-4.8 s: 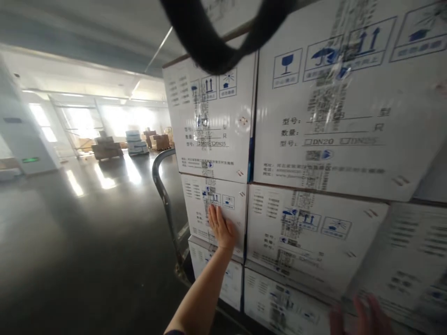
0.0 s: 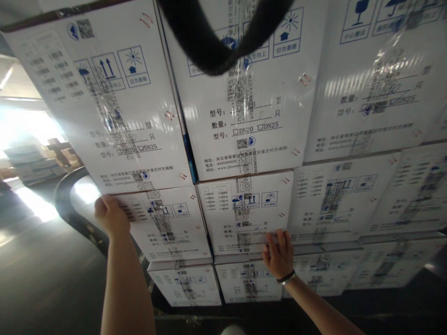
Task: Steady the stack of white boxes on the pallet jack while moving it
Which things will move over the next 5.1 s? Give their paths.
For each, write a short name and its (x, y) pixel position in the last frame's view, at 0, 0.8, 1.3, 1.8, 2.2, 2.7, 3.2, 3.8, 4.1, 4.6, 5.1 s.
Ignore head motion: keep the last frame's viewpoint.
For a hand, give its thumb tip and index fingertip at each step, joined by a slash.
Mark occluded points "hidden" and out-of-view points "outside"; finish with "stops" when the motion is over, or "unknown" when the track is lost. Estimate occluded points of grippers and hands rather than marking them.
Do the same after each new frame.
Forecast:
left hand: (107, 195)/(114, 203) (106, 195)/(114, 202) (107, 195)/(114, 200) (106, 195)/(115, 202) (106, 196)/(114, 198) (119, 196)/(113, 196) (121, 194)/(115, 195) (119, 195)/(113, 198) (124, 194)/(113, 197) (120, 194)/(114, 196) (118, 194)/(114, 198)

